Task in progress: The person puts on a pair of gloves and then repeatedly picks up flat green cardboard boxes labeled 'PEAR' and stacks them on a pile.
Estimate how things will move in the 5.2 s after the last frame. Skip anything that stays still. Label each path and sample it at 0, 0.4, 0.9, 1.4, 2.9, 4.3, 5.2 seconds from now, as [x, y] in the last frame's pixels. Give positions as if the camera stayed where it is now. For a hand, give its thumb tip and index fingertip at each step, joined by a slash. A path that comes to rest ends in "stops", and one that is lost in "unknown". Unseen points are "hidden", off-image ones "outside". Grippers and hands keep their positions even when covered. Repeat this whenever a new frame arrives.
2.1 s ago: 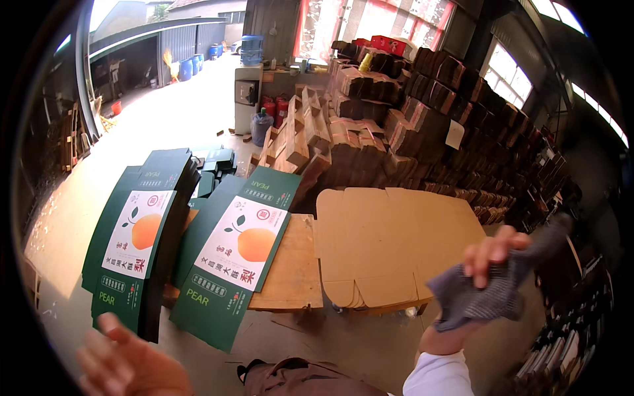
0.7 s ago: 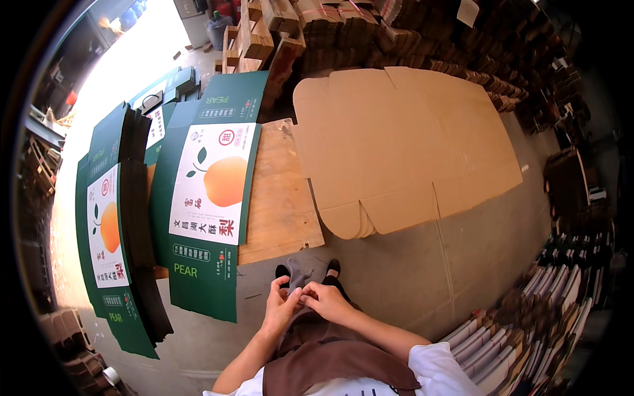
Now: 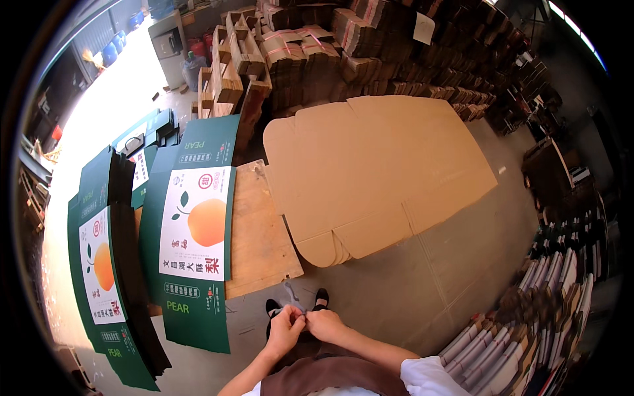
left hand: [302, 318]/[299, 318] [315, 329]/[310, 324] [319, 303]/[315, 302] [316, 298]/[308, 295] [338, 276]/[337, 271] [346, 251]/[338, 237] [353, 225]/[353, 202]
right hand: [305, 321]/[310, 323] [321, 293]/[317, 297] [315, 283]/[311, 281] [305, 267]/[301, 258] [313, 253]/[315, 240] [353, 189]/[327, 185] [337, 177]/[348, 157]

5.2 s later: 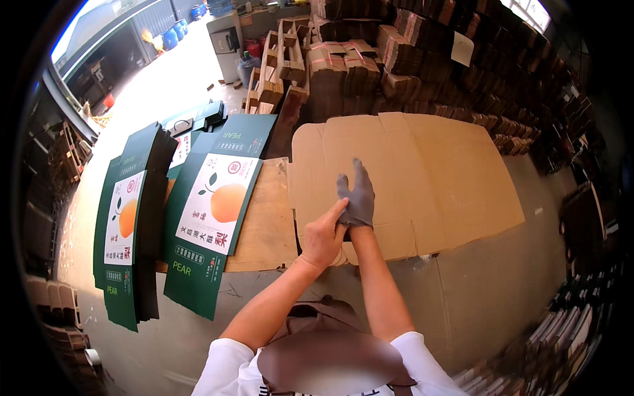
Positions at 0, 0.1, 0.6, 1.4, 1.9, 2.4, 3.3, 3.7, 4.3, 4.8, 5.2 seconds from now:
flat green PEAR box sheet: [213, 204] [213, 204] [213, 204] [213, 204] [227, 201] [213, 210] [202, 211] stops
brown-backed pear box sheet with rounded flaps: [406, 180] [406, 180] [406, 180] [406, 180] [406, 180] [406, 180] [406, 180] [413, 178] [307, 144] [234, 198] [260, 221]
left hand: [344, 223]/[346, 201] [349, 215]/[357, 198] [353, 241]/[360, 225] [185, 292]/[174, 296] [216, 313]/[214, 315] [206, 320]/[206, 322] [299, 259]/[295, 238] [307, 259]/[302, 239] [252, 222]/[256, 219] [170, 251]/[182, 251] [202, 293]/[206, 291]
right hand: [342, 178]/[357, 162] [337, 174]/[357, 157] [387, 163]/[371, 156] [268, 229]/[272, 234] [271, 221]/[273, 226] [252, 232]/[265, 235] [433, 237]/[437, 242] [439, 237]/[444, 243] [197, 129]/[220, 117] [159, 258]/[173, 258] [209, 168]/[217, 172]

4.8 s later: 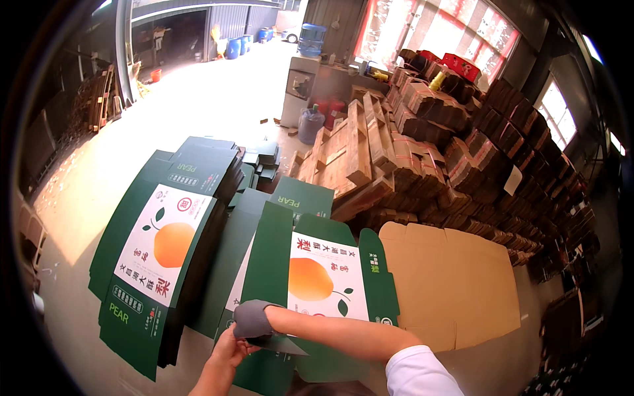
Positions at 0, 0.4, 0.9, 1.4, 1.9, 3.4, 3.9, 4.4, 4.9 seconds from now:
brown-backed pear box sheet with rounded flaps: [319, 279] [323, 295] [322, 299] [355, 294] [426, 281] [387, 299] [388, 297] [388, 297] [382, 302]
left hand: [240, 319]/[253, 322] [269, 369]/[269, 367] [260, 382]/[259, 380] [274, 375]/[274, 374] [334, 356]/[331, 359] [313, 356]/[308, 343] stops
right hand: [237, 331]/[251, 333] [283, 230]/[288, 236] [282, 226]/[286, 231] [365, 203]/[370, 203] [422, 187]/[423, 186] [366, 226]/[367, 227] [365, 227]/[366, 228] [365, 228]/[367, 230] [361, 237]/[366, 238]

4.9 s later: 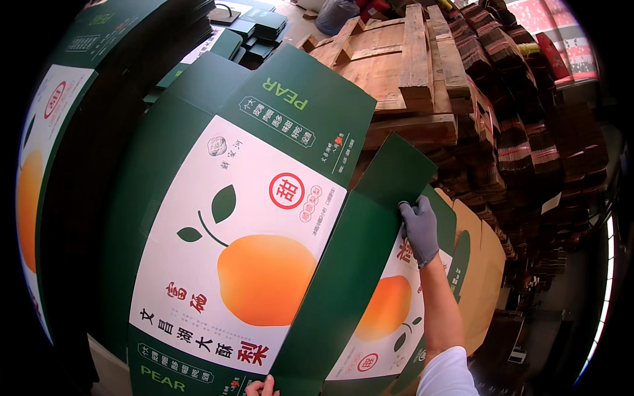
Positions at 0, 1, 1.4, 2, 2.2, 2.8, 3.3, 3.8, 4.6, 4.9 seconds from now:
brown-backed pear box sheet with rounded flaps: [388, 307] [382, 308] [382, 308] [382, 306] [385, 305] [377, 312] [389, 308] stops
left hand: [278, 394]/[270, 377] [276, 395]/[267, 378] [276, 395]/[267, 378] [295, 326]/[297, 302] [293, 323]/[294, 299] [289, 340]/[288, 317] [275, 383]/[273, 370] [226, 308]/[220, 287] [218, 309]/[215, 288] [223, 298]/[219, 275]
right hand: [402, 204]/[407, 206] [393, 205]/[401, 212] [391, 204]/[399, 208] [389, 204]/[397, 202] [391, 203]/[403, 190] [336, 225]/[344, 199] [339, 221]/[347, 193] [251, 337]/[243, 301] [279, 217]/[297, 181] [222, 352]/[232, 318]

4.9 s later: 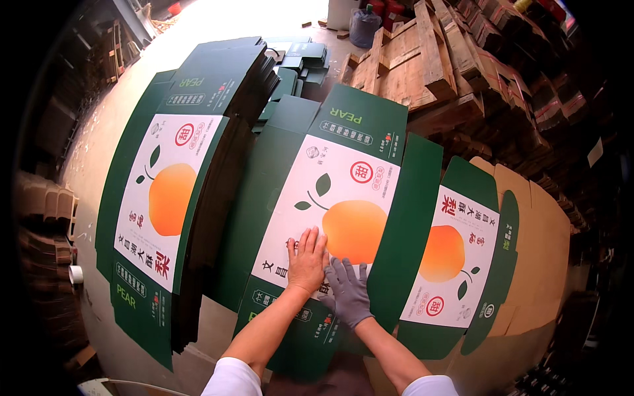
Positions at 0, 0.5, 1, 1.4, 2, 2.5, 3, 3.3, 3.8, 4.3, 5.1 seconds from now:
left hand: [325, 254]/[322, 236] [330, 259]/[320, 239] [127, 285]/[111, 274] [112, 254]/[111, 248] [137, 219]/[153, 217] [150, 221]/[161, 225] [143, 230]/[159, 239] [132, 225]/[150, 236] [135, 228]/[149, 233] [129, 227]/[137, 228] [238, 316]/[229, 303]
right hand: [322, 293]/[331, 266] [361, 309]/[375, 286] [369, 307]/[383, 288] [237, 297]/[257, 281] [219, 315]/[222, 303] [208, 307]/[224, 299] [238, 313]/[240, 309] [234, 309]/[237, 307] [224, 310]/[226, 308] [231, 308]/[237, 309] [396, 346]/[391, 343]

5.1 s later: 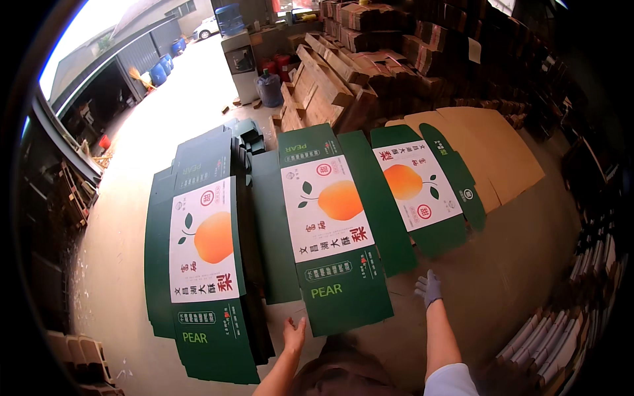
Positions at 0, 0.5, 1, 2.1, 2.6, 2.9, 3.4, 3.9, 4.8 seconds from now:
flat green PEAR box sheet: [319, 210] [326, 206] [344, 195] [344, 195] hidden hidden hidden hidden hidden
flat green PEAR box sheet: [198, 241] [198, 241] [198, 241] [263, 238] [331, 222] [323, 218] stops
brown-backed pear box sheet with rounded flaps: [480, 156] [480, 156] [480, 156] [480, 156] [480, 156] [480, 156] [480, 156] [484, 148] [518, 91]
left hand: [302, 319]/[290, 317] [312, 319]/[313, 323] [307, 324]/[298, 320] [349, 330]/[337, 315] [401, 296]/[395, 283] [389, 299]/[382, 283] [406, 251]/[390, 236] [382, 251]/[367, 235] [393, 236]/[379, 227]
right hand: [430, 268]/[428, 273] [439, 253]/[433, 258] [442, 247]/[441, 254] [304, 241]/[304, 245] [371, 224]/[367, 226] [365, 225]/[370, 231] [493, 190]/[494, 194] [501, 193]/[505, 196] [571, 105]/[570, 105]

